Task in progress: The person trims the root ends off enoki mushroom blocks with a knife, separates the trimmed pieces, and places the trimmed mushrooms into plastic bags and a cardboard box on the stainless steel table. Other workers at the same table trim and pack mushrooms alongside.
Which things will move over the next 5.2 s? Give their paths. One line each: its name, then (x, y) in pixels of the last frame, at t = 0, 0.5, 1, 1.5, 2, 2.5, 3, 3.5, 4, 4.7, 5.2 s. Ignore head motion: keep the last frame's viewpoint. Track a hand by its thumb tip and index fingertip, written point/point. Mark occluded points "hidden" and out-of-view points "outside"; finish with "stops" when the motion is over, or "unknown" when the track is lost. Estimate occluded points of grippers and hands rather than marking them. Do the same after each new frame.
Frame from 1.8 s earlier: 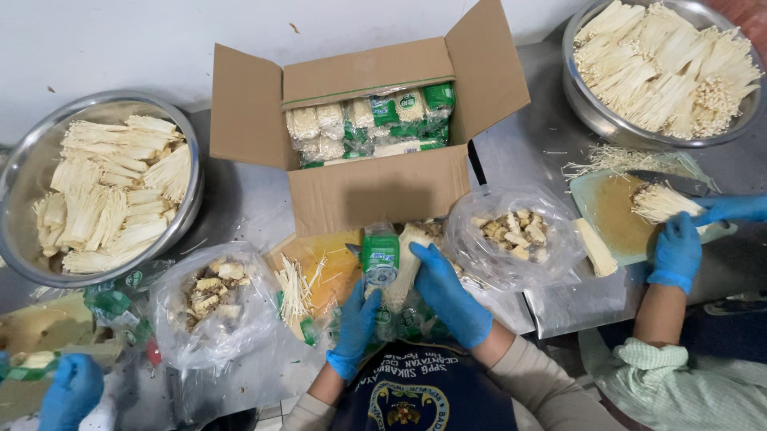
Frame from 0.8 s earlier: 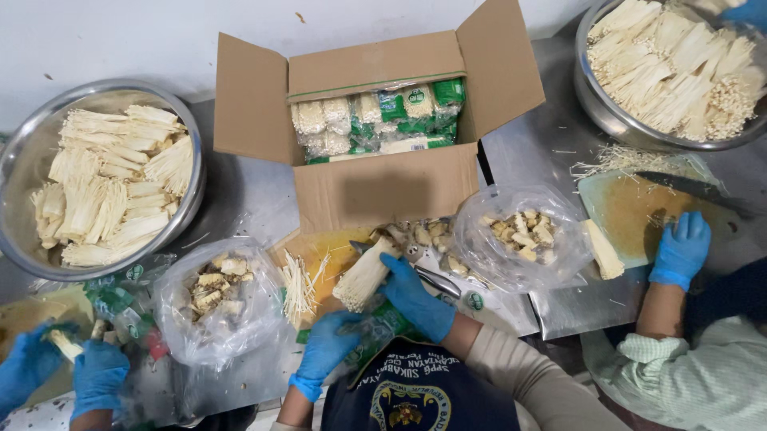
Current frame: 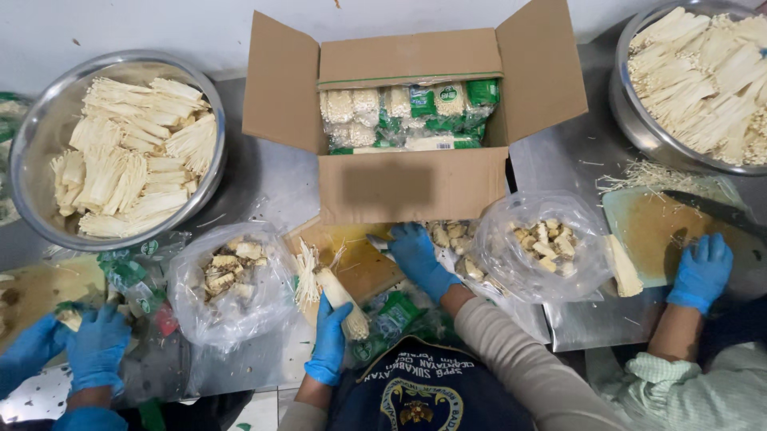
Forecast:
enoki mushroom bunch: (340, 299) (353, 307) (332, 305) (294, 314) (321, 287) (369, 244) (402, 241) (401, 248) (401, 247) (390, 261) (617, 225)
steel kitchen knife: (383, 247) (418, 267) (418, 267) (381, 245) (418, 267) (409, 265) (433, 246) (420, 253) (418, 243) (442, 268) (442, 268)
bunch of empty green wrappers: (401, 326) (401, 329) (391, 322) (399, 319) (380, 326) (418, 321) stops
left hand: (347, 306)/(337, 282) (360, 307)/(351, 290) (323, 304)/(341, 278) (273, 309)/(300, 280) (332, 285)/(333, 259) (379, 264)/(363, 243) (399, 258)/(392, 224) (409, 258)/(390, 223) (410, 256)/(390, 224) (400, 279)/(372, 237) (396, 276)/(387, 238)
right hand: (391, 246)/(375, 235) (412, 347)/(401, 343) (420, 331)/(412, 324) (385, 262)/(388, 261) (385, 325)/(375, 315) (417, 277)/(424, 267) (436, 261)/(441, 250) (430, 275)/(427, 262) (410, 260)/(412, 254) (390, 276)/(394, 250) (635, 243)/(628, 234)

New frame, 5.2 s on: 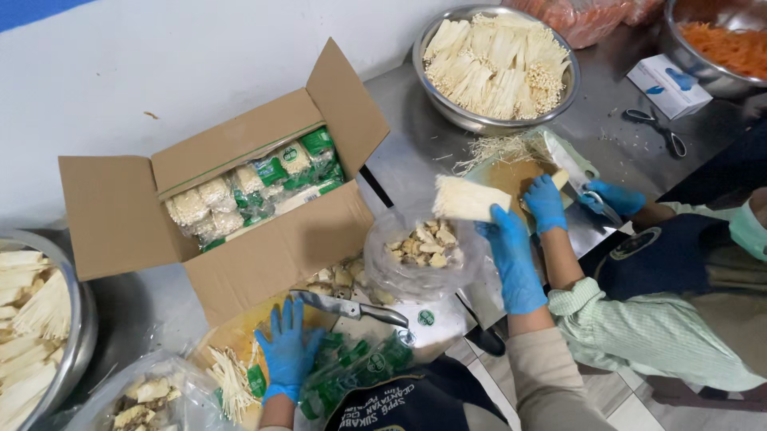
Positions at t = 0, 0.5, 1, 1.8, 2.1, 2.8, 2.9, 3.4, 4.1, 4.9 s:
enoki mushroom bunch: (471, 200) (486, 218) stops
enoki mushroom bunch: hidden hidden hidden (301, 269) (316, 331) (316, 359) (318, 359) (314, 357) (314, 355) (307, 359)
green and clear plastic wrapper: hidden hidden hidden (295, 261) (312, 327) (316, 351) (321, 352) (314, 352) (318, 350) (304, 354)
left hand: (321, 332)/(297, 300) (348, 388)/(335, 357) (361, 361)/(351, 333) (291, 309)/(245, 271) (309, 320)/(301, 295) (301, 341)/(299, 339) (298, 341)/(297, 338) (295, 341)/(295, 340) (289, 328)/(286, 319) (283, 322)/(285, 315)
right hand: (491, 207)/(485, 202) (496, 209)/(516, 191) (294, 181)/(295, 172) (298, 243)/(294, 236) (317, 308)/(310, 303) (315, 326)/(317, 322) (312, 326)/(315, 324) (310, 328)/(315, 321) (301, 316)/(306, 321) (299, 317)/(310, 319)

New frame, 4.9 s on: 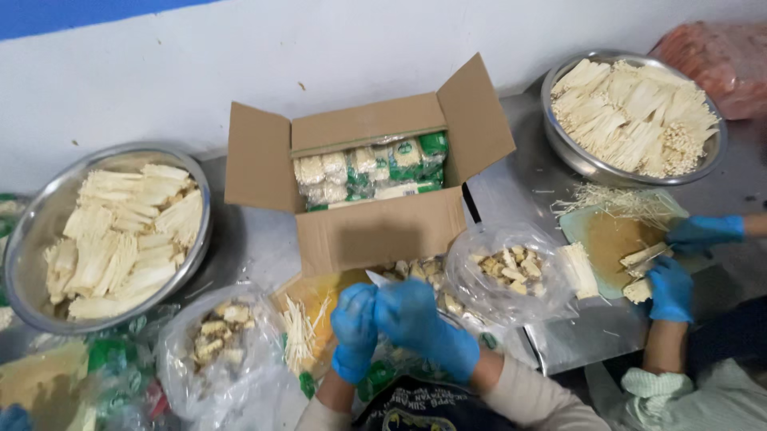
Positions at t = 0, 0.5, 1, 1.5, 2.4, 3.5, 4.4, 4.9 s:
enoki mushroom bunch: (381, 335) (378, 329) (372, 305) (372, 321) (377, 328) (382, 312) (386, 341) (390, 354)
green and clear plastic wrapper: (380, 330) (372, 314) (349, 291) (369, 297) (375, 310) (379, 300) (375, 325) (388, 335)
left hand: (369, 295)/(373, 290) (356, 291)/(362, 285) (316, 277)/(321, 269) (357, 293)/(363, 289) (360, 301)/(368, 294) (350, 304)/(358, 302) (353, 303)/(362, 307) (375, 318)/(381, 314)
right hand: (385, 296)/(393, 301) (386, 306)/(380, 278) (393, 325)/(381, 284) (362, 297)/(371, 278) (388, 279)/(387, 274) (413, 254)/(408, 258) (401, 328)/(399, 309) (390, 338)/(383, 319)

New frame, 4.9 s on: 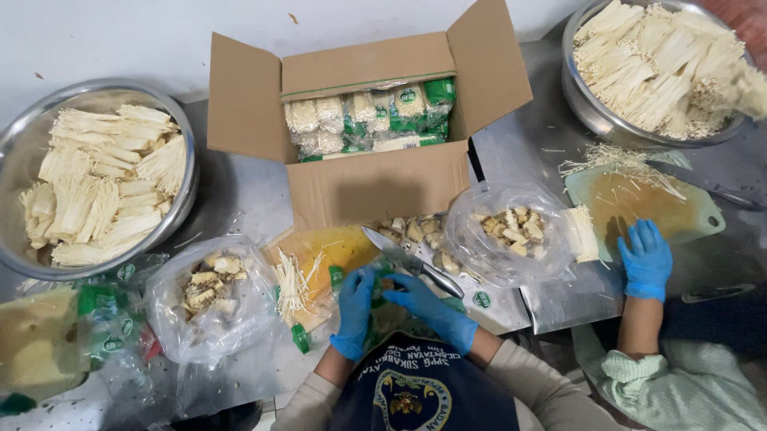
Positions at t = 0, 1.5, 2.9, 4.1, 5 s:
steel kitchen knife: (410, 261) (410, 261) (382, 244) (402, 266) (402, 266)
enoki mushroom bunch: (383, 309) (400, 249) (364, 247) (351, 251) (583, 232)
green and clear plastic wrapper: (382, 291) (356, 292) hidden hidden hidden
bunch of empty green wrappers: (401, 329) (401, 329) (401, 329) (401, 329) (419, 319)
left hand: (370, 273)/(376, 270) (366, 335)/(373, 318) (371, 256)/(352, 227) (369, 260)/(344, 229) (378, 335)/(388, 299)
right hand: (384, 293)/(378, 275) (445, 230)/(434, 220) (402, 268)/(399, 259) (369, 278)/(368, 233) (585, 244)/(602, 219)

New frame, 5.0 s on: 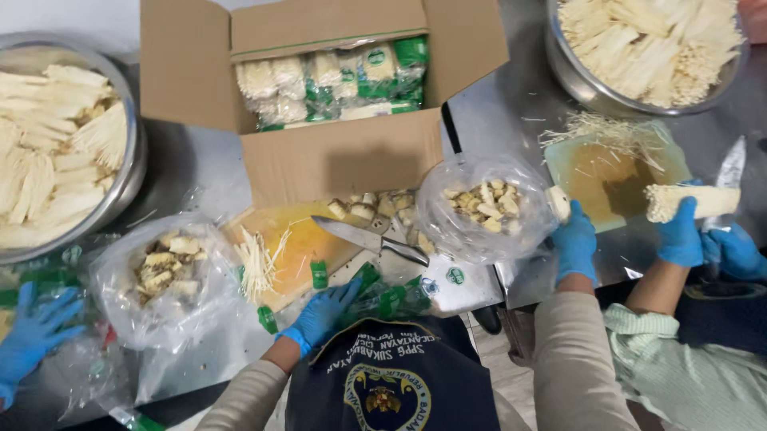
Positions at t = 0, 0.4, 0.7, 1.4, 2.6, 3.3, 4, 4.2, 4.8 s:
enoki mushroom bunch: (558, 204) (547, 229) stops
bunch of empty green wrappers: (383, 297) (374, 300) (371, 294) (353, 327) (311, 346) (343, 360) (343, 360) (343, 360) hidden
bin with black bag: hidden hidden hidden hidden (312, 378) (326, 378) (333, 383) (340, 379) (345, 370)
left hand: (349, 311)/(359, 275) (350, 314)/(355, 297) (352, 299)/(350, 291) (361, 323)/(348, 305) (312, 422)/(295, 424) outside (172, 386)/(153, 362) (46, 340)/(61, 300) (89, 297)/(87, 283)
right hand: (560, 215)/(578, 190) (408, 300)/(395, 263) (400, 314)/(388, 295) (357, 323)/(350, 300) (309, 374)/(291, 355) (348, 358)/(337, 344) (389, 348)/(369, 319) (381, 351)/(359, 325) (408, 359)/(405, 344)

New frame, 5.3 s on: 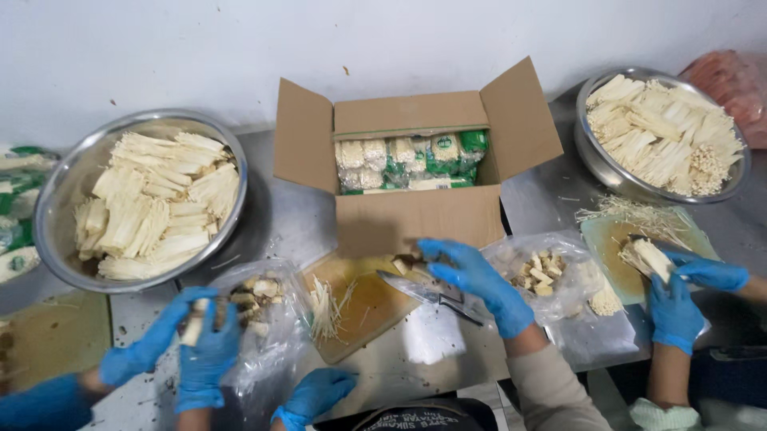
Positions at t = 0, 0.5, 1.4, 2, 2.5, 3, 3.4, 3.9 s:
bunch of packaged enoki: (366, 156) (366, 156) (371, 176) (364, 142) (369, 143) (368, 142) (368, 150) (364, 145)
left hand: (238, 323)/(243, 307) (364, 244)/(369, 226) (373, 151)/(359, 145) (349, 114)/(338, 99) (368, 132)/(336, 116) (356, 131)/(337, 117) (363, 133)/(334, 119) (353, 117)/(344, 117)
right hand: (433, 271)/(424, 248) (362, 149)/(398, 130) (373, 146)/(393, 134) (366, 122)/(380, 107) (362, 120)/(377, 106) (373, 103)/(380, 96) (360, 120)/(375, 107) (376, 119)/(379, 121)

